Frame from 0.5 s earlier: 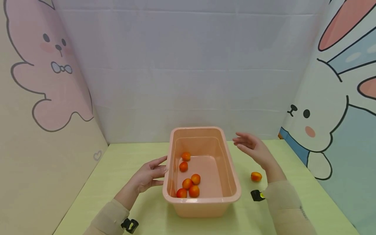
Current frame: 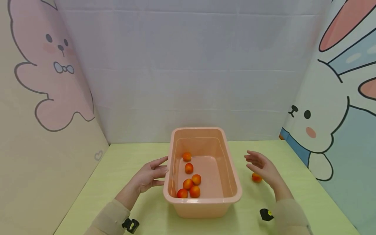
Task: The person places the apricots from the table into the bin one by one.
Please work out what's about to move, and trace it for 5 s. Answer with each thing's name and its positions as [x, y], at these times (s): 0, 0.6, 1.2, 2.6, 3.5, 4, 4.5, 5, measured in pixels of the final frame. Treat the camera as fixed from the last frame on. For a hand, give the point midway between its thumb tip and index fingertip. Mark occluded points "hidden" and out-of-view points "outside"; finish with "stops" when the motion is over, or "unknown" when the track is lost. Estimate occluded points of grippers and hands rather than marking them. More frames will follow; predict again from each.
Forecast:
orange apricot: [257, 178] [257, 178] [257, 176] [249, 134] [205, 113] [197, 129] [193, 136] [193, 145]
right hand: [246, 158] [253, 168] [254, 174] [247, 133] [204, 113] [196, 130] [191, 138] [191, 146]

